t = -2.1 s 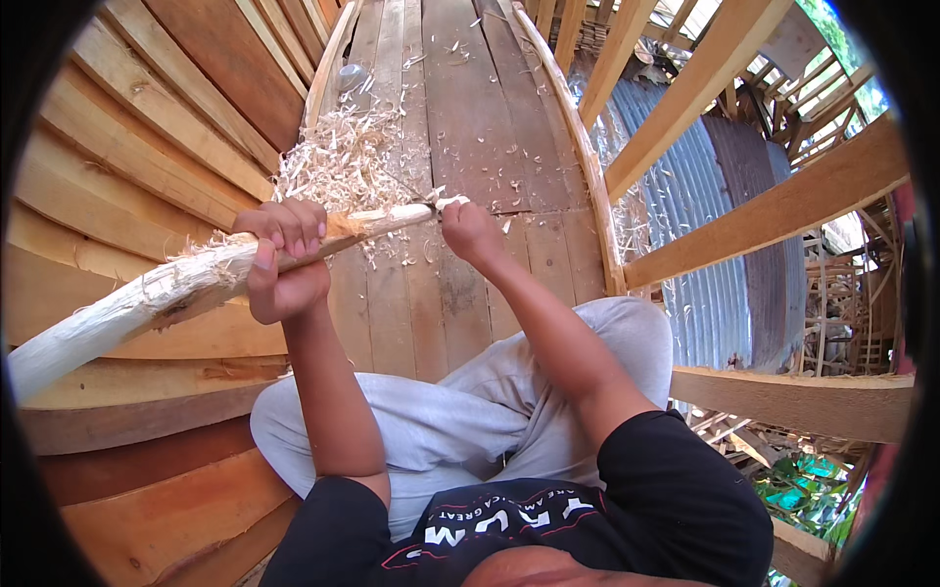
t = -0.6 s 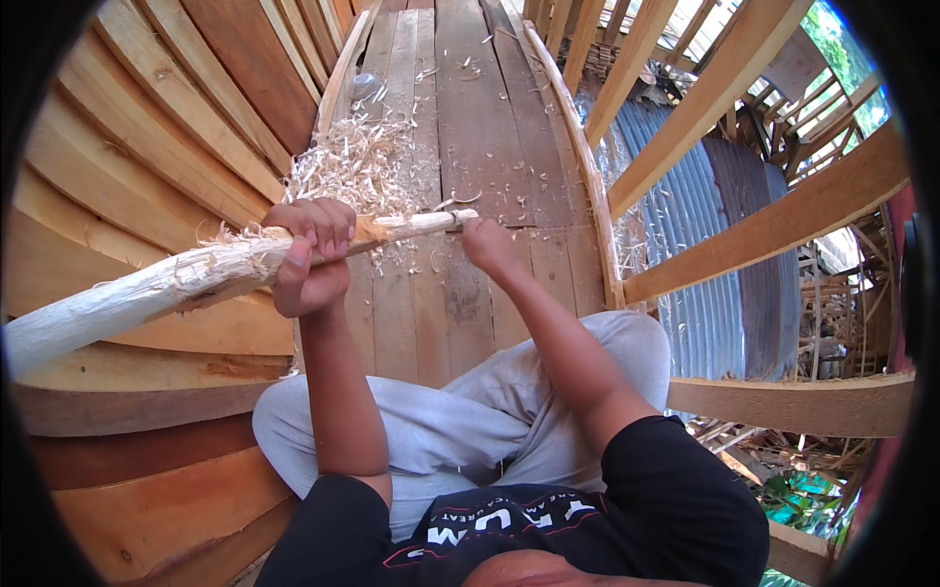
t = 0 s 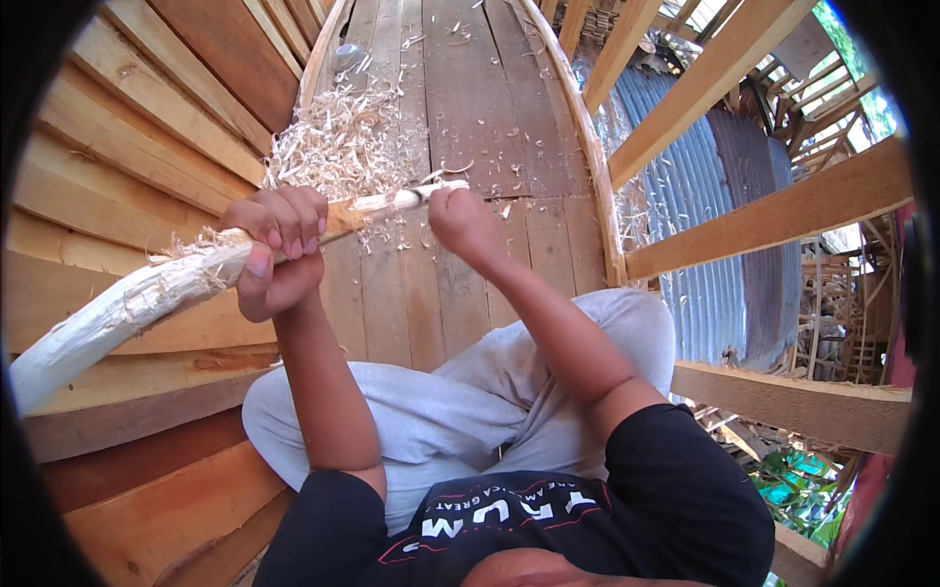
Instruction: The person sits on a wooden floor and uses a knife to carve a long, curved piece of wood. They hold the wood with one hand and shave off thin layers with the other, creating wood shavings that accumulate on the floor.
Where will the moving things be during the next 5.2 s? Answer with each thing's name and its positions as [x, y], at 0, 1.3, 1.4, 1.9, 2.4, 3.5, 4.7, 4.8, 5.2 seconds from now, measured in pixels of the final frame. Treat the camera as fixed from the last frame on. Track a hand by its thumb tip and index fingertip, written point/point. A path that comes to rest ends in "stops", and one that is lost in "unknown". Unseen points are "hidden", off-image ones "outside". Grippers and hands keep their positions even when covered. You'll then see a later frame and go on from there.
long curved wooden stick: [235, 254] [236, 245] [232, 247] [243, 252] [224, 248] [211, 258] [216, 255] [211, 262] [205, 263]
carving knife: [421, 197] [446, 184] [437, 196] [442, 190] [392, 195] [430, 189] [422, 183] [397, 191] [407, 187]
left hand: [258, 256]/[265, 241] [253, 244]/[261, 230] [251, 248]/[258, 233] [264, 260]/[272, 242] [231, 226]/[244, 222] [252, 217]/[257, 215] [256, 213]/[264, 217] [251, 215]/[259, 219] [242, 217]/[253, 220]
right hand: [444, 197]/[450, 221] [461, 189]/[462, 211] [450, 196]/[453, 217] [459, 186]/[462, 206] [419, 196]/[427, 228] [458, 190]/[460, 203] [443, 184]/[444, 205] [429, 187]/[432, 209] [428, 190]/[433, 209]

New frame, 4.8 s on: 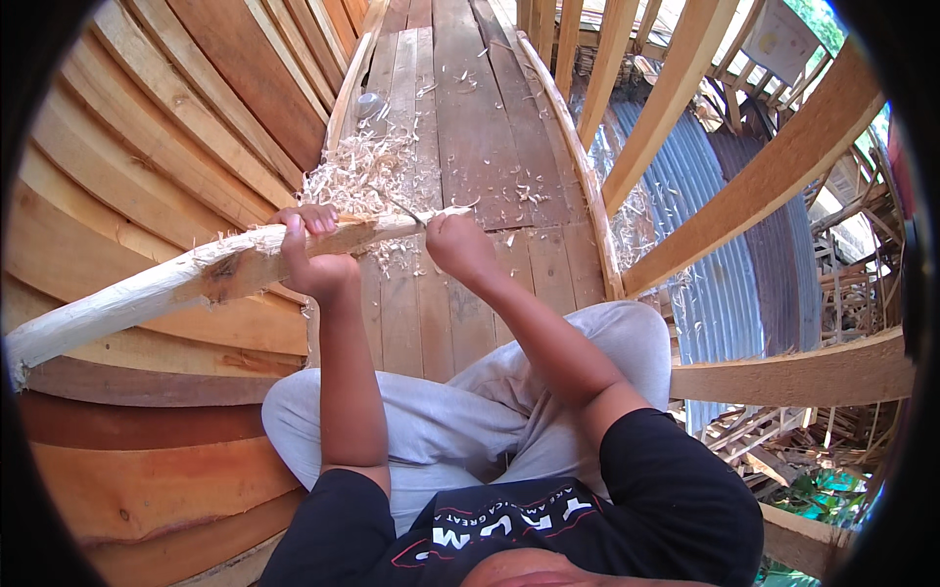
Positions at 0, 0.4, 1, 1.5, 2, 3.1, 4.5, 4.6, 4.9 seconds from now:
carving knife: [414, 217] [423, 215] [449, 211] [463, 212] [438, 213] [468, 213] [446, 206] stops
right hand: [441, 213]/[445, 234] [441, 217]/[447, 236] [472, 214]/[473, 229] [480, 216]/[484, 231] [455, 217]/[457, 236] [484, 213]/[487, 232] [450, 208]/[471, 234] stops

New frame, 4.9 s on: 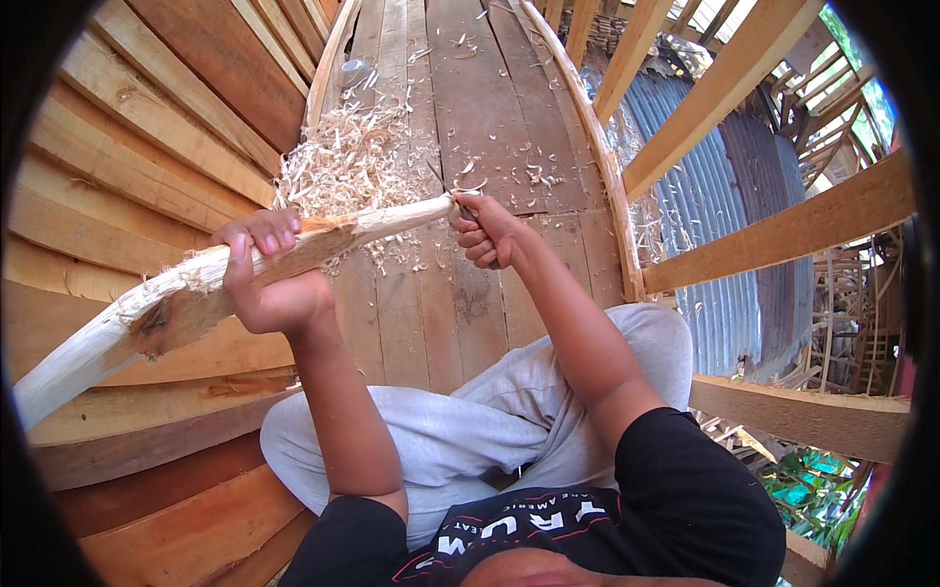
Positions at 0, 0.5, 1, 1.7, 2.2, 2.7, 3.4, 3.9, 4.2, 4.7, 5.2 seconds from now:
long curved wooden stick: [213, 279] [230, 276] [228, 275] [170, 306] [130, 332] [112, 387] [104, 389] [112, 361] [114, 352] [109, 361] [102, 373]
carving knife: [452, 197] [463, 179] [472, 190] [514, 184] [563, 180] [411, 141] [555, 205] [562, 196] [505, 187] [486, 223] [507, 235]
left hand: [241, 244]/[249, 248] [263, 240]/[271, 241] [260, 238]/[268, 239] [200, 267]/[211, 262] [181, 302]/[157, 265] [144, 352]/[124, 326] [132, 357]/[123, 330] [145, 333]/[134, 306] [151, 323]/[142, 296] [151, 331]/[142, 304] [135, 336]/[139, 317]
right hand: [457, 193]/[480, 224] [469, 184]/[487, 219] [474, 183]/[492, 214] [531, 167]/[519, 193] [554, 188]/[543, 201] [457, 156]/[461, 172] [537, 217]/[559, 205] [536, 218]/[549, 210] [502, 212]/[517, 201] [478, 243]/[492, 220] [490, 266]/[505, 235]

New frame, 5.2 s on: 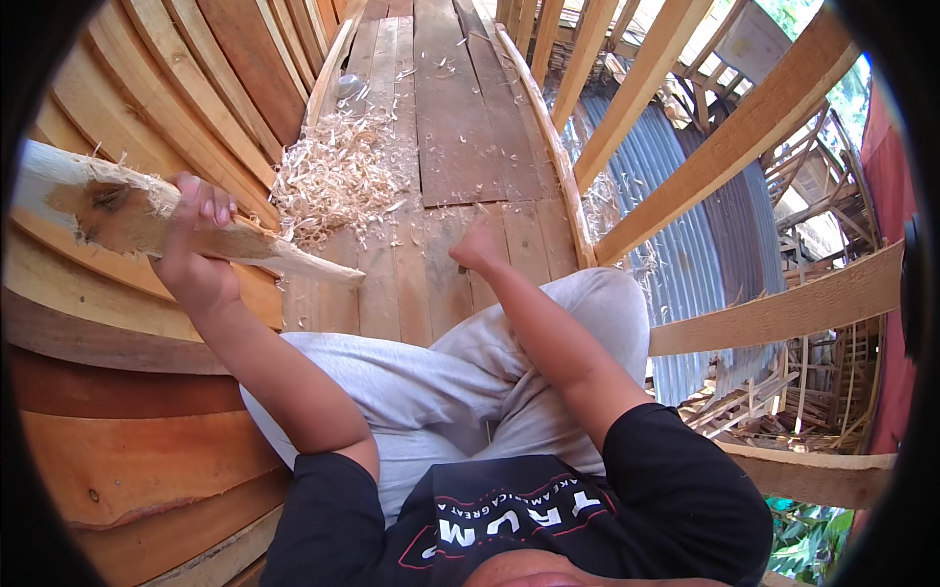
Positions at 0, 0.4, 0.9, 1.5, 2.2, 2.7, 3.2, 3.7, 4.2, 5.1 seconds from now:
long curved wooden stick: [141, 213] [127, 225] [124, 228] [127, 221] [123, 230] [123, 228] [118, 231] [108, 239] [98, 268] [240, 121]
carving knife: [476, 220] [523, 219] [480, 223] [512, 225] [507, 227] [423, 244] [423, 240] [409, 248] [411, 251] [464, 180]
left hand: [188, 185]/[190, 180] [170, 197]/[175, 190] [169, 195]/[175, 190] [167, 194]/[173, 185] [163, 201]/[171, 194] [165, 198]/[173, 196] [162, 202]/[170, 197] [151, 207]/[161, 199] [134, 232]/[141, 226] [332, 143]/[284, 114]
right hand: [461, 245]/[474, 221] [487, 257]/[490, 240] [462, 257]/[476, 237] [476, 262]/[480, 246] [496, 252]/[502, 245] [442, 288]/[434, 262] [435, 289]/[430, 254] [409, 291]/[411, 263] [405, 291]/[405, 266] [478, 202]/[467, 205]

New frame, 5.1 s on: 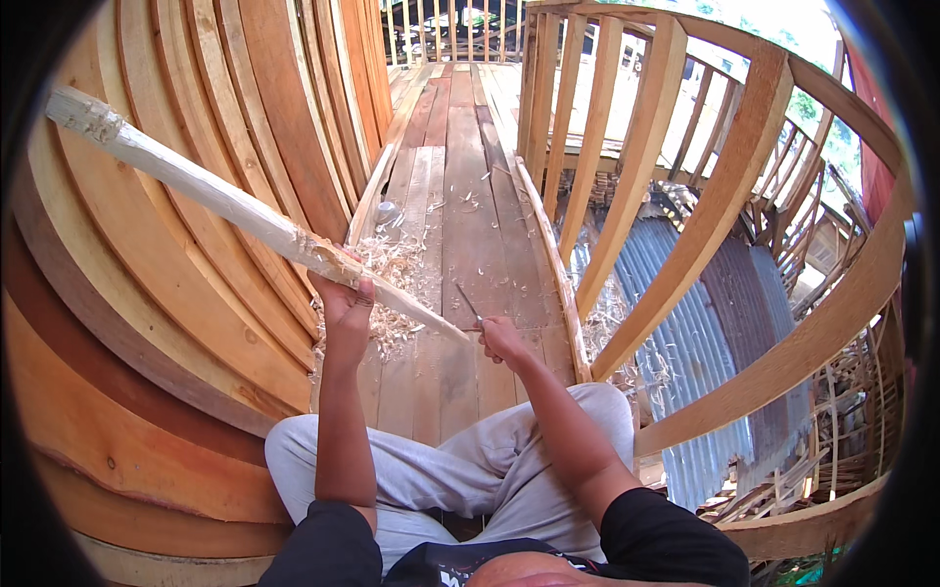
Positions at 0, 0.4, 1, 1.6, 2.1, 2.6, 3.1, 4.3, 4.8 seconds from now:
long curved wooden stick: [301, 247] [315, 239] [314, 271] [327, 276] [336, 296] [338, 295] [326, 292] [321, 290] [309, 290]
carving knife: [473, 310] [462, 305] [460, 291] [446, 314] [414, 307] [467, 323] [449, 320] [463, 318] [437, 312]
left hand: [365, 277]/[332, 248] [372, 263]/[339, 240] [360, 272]/[349, 269] [369, 275]/[359, 266] [371, 280]/[361, 281] [377, 285]/[368, 283] [369, 278]/[359, 278] [360, 281]/[350, 280] [351, 277]/[342, 282]
right hand: [484, 329]/[475, 331] [472, 323]/[471, 322] [464, 312]/[466, 310] [453, 326]/[457, 338] [444, 308]/[443, 336] [477, 324]/[476, 341] [462, 322]/[462, 336] [468, 319]/[470, 337] [456, 311]/[456, 331]

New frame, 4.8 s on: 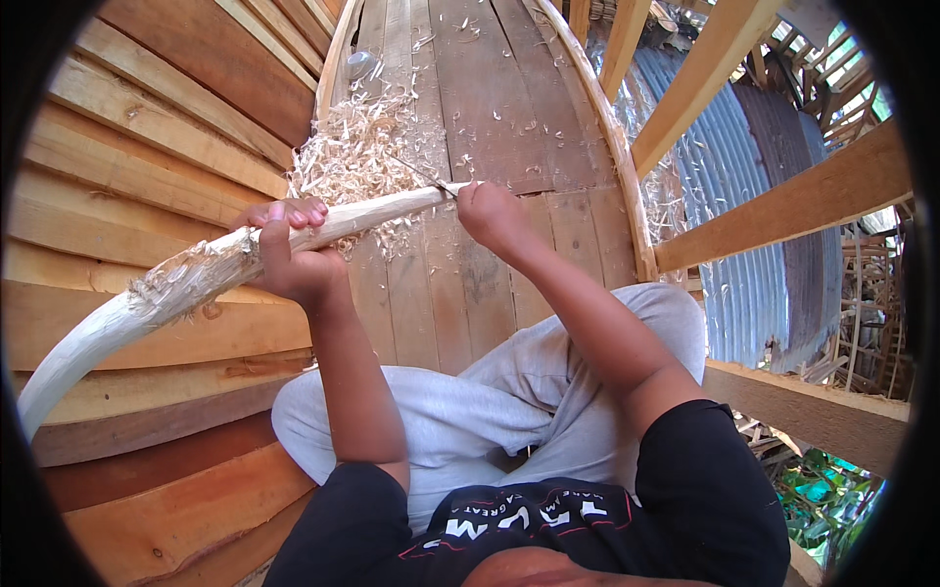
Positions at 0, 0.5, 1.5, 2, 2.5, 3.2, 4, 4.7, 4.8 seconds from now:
long curved wooden stick: [225, 263] [230, 258] [237, 261] [233, 270] [235, 255] [222, 257] [292, 51] [343, 14] [343, 7]
carving knife: [444, 188] [465, 188] [448, 191] [421, 200] [448, 185] [436, 187] [467, 161] [453, 135] [460, 140]
left hand: [281, 209]/[270, 221] [288, 205]/[277, 217] [292, 213]/[283, 222] [288, 219]/[273, 222] [290, 206]/[273, 214] [272, 210]/[266, 217] [360, 60]/[339, 53] [406, 20]/[389, 21] [404, 16]/[388, 18]
right hand: [471, 185]/[475, 208] [489, 181]/[492, 204] [475, 188]/[481, 209] [466, 195]/[473, 214] [466, 185]/[473, 212] [462, 181]/[468, 200] [482, 155]/[480, 178] [467, 153]/[462, 170] [474, 160]/[471, 177]

